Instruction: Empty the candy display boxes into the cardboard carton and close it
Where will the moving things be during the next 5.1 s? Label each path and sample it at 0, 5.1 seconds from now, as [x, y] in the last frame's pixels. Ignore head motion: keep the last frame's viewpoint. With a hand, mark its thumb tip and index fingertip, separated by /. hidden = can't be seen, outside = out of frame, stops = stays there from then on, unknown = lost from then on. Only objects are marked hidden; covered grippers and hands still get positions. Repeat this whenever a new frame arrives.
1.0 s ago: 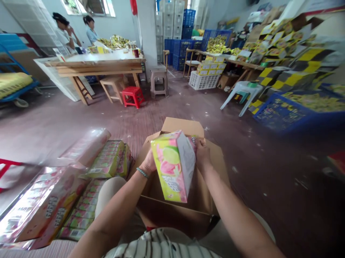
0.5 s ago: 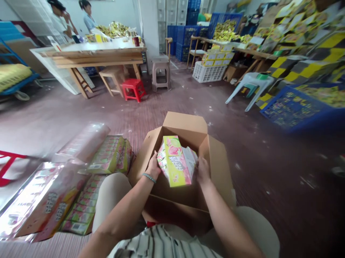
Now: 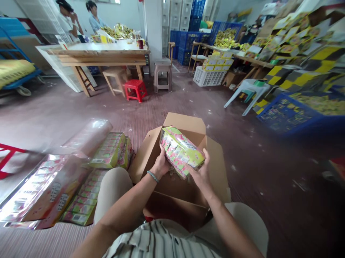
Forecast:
green and pink candy display box: [182, 151] [278, 224]
green and pink candy display box: [86, 197] [170, 154]
left hand: [161, 144]/[173, 146] [161, 141]/[163, 144]
right hand: [187, 164]/[205, 149] [210, 143]/[207, 149]

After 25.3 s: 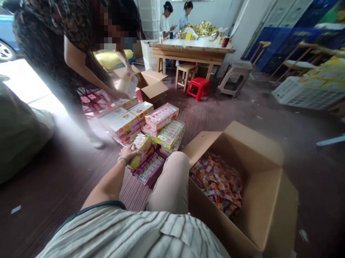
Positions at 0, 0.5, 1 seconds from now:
green and pink candy display box: [140, 150] [174, 158] [240, 174]

